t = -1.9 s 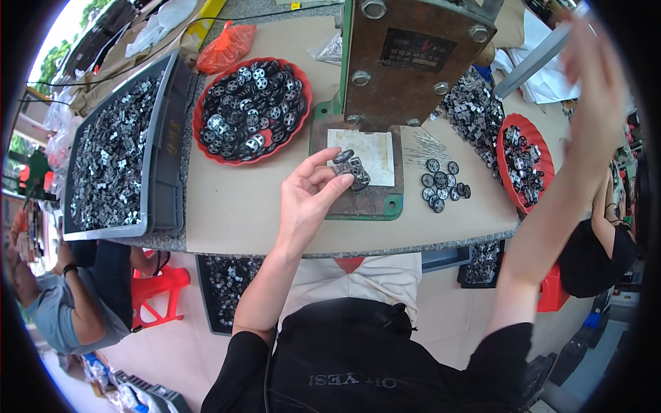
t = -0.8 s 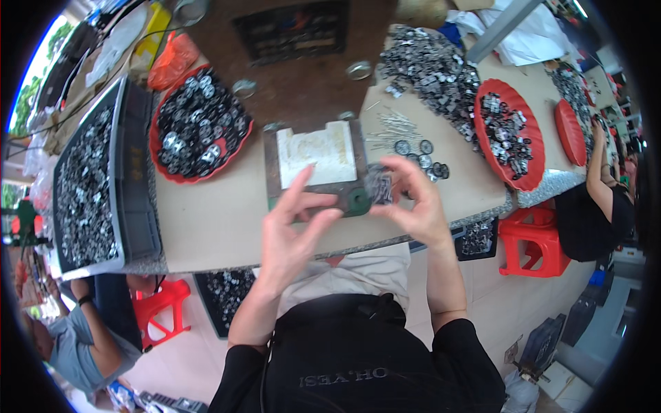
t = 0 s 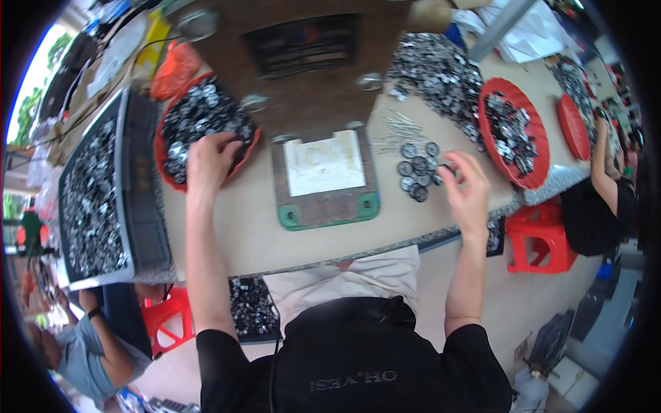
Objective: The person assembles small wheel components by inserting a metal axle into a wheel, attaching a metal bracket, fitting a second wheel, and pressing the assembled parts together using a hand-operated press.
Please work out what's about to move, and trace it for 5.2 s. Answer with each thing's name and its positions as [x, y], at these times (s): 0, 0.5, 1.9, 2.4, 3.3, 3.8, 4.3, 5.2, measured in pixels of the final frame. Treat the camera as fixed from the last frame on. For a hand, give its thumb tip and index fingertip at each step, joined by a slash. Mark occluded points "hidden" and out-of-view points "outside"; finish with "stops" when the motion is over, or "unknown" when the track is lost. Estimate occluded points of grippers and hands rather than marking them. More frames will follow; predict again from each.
left hand: [236, 144]/[229, 135] [215, 147]/[212, 135] [329, 249]/[338, 224] [321, 245]/[330, 220] [339, 248]/[335, 222] [340, 249]/[335, 223] [340, 247]/[333, 225] [334, 251]/[331, 228]
right hand: [444, 169]/[447, 156] [412, 130]/[412, 125] [409, 136]/[410, 136] [406, 148]/[403, 143] [362, 255]/[358, 235] [360, 248]/[357, 236] [370, 248]/[366, 240] [389, 199]/[386, 179]

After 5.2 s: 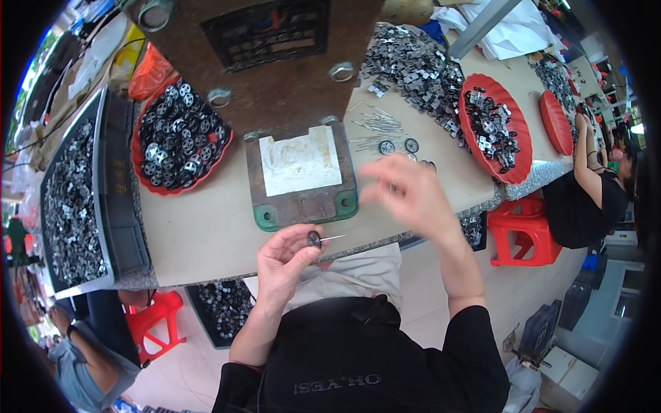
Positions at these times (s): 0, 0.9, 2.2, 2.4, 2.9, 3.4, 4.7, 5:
small metal bracket: hidden [373, 195] [354, 209] [353, 210] [359, 215] [352, 220] [340, 228] [343, 227]
left hand: [315, 249]/[311, 226] [322, 244]/[321, 224] [321, 244]/[314, 222] [321, 246]/[313, 224] [321, 250]/[314, 228] [322, 252]/[314, 229] [328, 251]/[320, 226] [328, 252]/[319, 223]
right hand: [370, 195]/[367, 175] [383, 197]/[372, 177] [367, 213]/[356, 200] [366, 215]/[356, 200] [358, 228]/[351, 211] [354, 231]/[350, 215] [346, 234]/[338, 225] [342, 240]/[337, 226]

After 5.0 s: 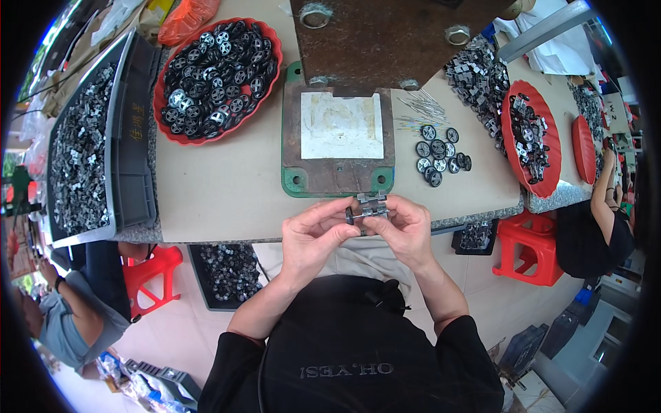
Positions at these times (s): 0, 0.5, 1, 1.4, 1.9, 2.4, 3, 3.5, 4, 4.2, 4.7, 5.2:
small black wheel: [349, 216] [350, 214] [352, 212] hidden hidden hidden [347, 225] [348, 225] [346, 223] [345, 220] [358, 223] [337, 129]
small metal bracket: [372, 205] [373, 206] [366, 207] [354, 215] [358, 214] [353, 215] [362, 218] [364, 218] [361, 217] [360, 215] [349, 211] [326, 118]
small black wheel: [435, 179] [435, 179] [435, 179] [435, 178] [435, 177] [440, 176] [388, 219] [386, 218] [384, 219] [384, 218] [371, 207] [341, 109]
left hand: [352, 229]/[348, 198] [356, 230]/[350, 198] [358, 226]/[354, 187] [346, 219]/[352, 206] [348, 215]/[356, 204] [352, 223]/[354, 206] [361, 229]/[360, 206] [360, 227]/[362, 206] [360, 225]/[360, 206] [358, 227]/[360, 204] [354, 220]/[354, 198] [336, 128]/[325, 115]
right hand: [369, 218]/[366, 203] [370, 219]/[366, 206] [369, 219]/[368, 207] [409, 199]/[418, 178] [432, 187]/[441, 169] [437, 186]/[442, 165] [390, 231]/[382, 205] [384, 231]/[378, 206] [387, 225]/[384, 207] [379, 228]/[381, 206] [373, 213]/[375, 206] [383, 186]/[385, 171]

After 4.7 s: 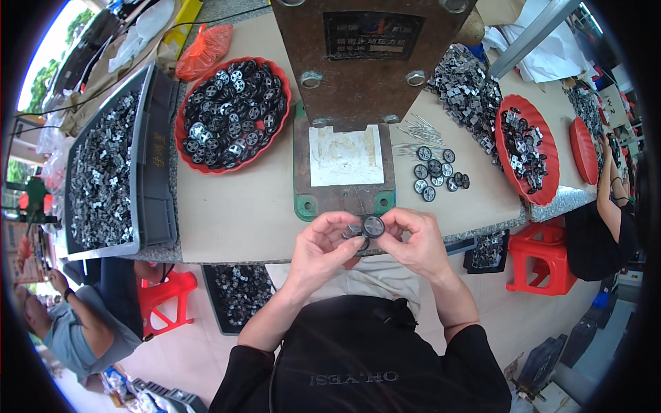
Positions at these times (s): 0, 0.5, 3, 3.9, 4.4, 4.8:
small black wheel: [362, 243] [341, 159] [336, 231] [351, 235] [339, 227] [348, 224]
thin metal axle: hidden hidden [339, 214] [367, 233] [357, 229] [364, 226]
small metal bracket: [354, 231] [331, 149] [338, 209] [365, 231] [357, 224] [364, 220]
small black wheel: [373, 226] [344, 141] [337, 198] [380, 231] [372, 232] [380, 226]
left hand: [359, 239]/[358, 220] [340, 157]/[330, 146] [337, 207]/[345, 199] [350, 232]/[355, 210] [362, 236]/[356, 197] [363, 234]/[353, 186]
right hand: [376, 233]/[378, 226] [384, 207]/[386, 194] unknown

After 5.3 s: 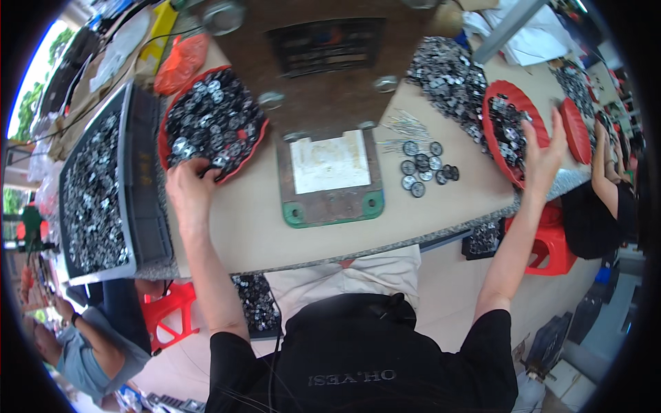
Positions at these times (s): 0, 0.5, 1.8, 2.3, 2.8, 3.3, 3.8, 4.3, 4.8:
left hand: [212, 170]/[203, 162] [205, 163]/[202, 156] [322, 246]/[335, 221] [334, 252]/[332, 220] [342, 258]/[340, 228] [343, 251]/[341, 226] [334, 250]/[335, 228] stops
right hand: [529, 121]/[549, 110] [417, 141]/[417, 136] [426, 147]/[422, 142] [368, 247]/[356, 233] [368, 258]/[361, 239] [368, 253]/[363, 234] [430, 109]/[435, 102] [438, 102]/[444, 93] [421, 119]/[422, 95]

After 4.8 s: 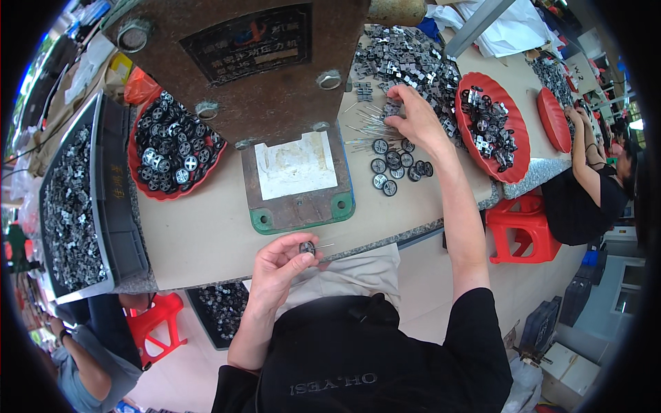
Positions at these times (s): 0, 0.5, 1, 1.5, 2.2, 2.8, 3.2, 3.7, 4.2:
thin metal axle: [324, 246] [332, 244] [327, 240] [325, 238] [324, 238] [323, 238] [327, 250] [336, 246] [337, 242]
small metal bracket: [393, 108] [369, 196] [351, 220] [351, 224] [333, 241] [314, 243] [314, 243] [327, 251] [325, 250]
small black wheel: [389, 188] [389, 188] [389, 188] [389, 188] [389, 188] [389, 188] [393, 187] [347, 239] [347, 227]
left hand: [309, 255]/[309, 235] [316, 255]/[316, 234] [317, 255]/[311, 235] [317, 256]/[310, 233] [324, 256]/[316, 230] [318, 250]/[316, 232] [314, 250]/[314, 236] [327, 259]/[328, 244] [327, 256]/[328, 243]
right hand: [390, 115]/[390, 91] [369, 199]/[361, 186] [359, 217]/[345, 208] [357, 224]/[348, 210] [340, 241]/[332, 231] [332, 242]/[327, 226] [389, 194]/[397, 177] [355, 245]/[338, 227] [350, 237]/[339, 215]

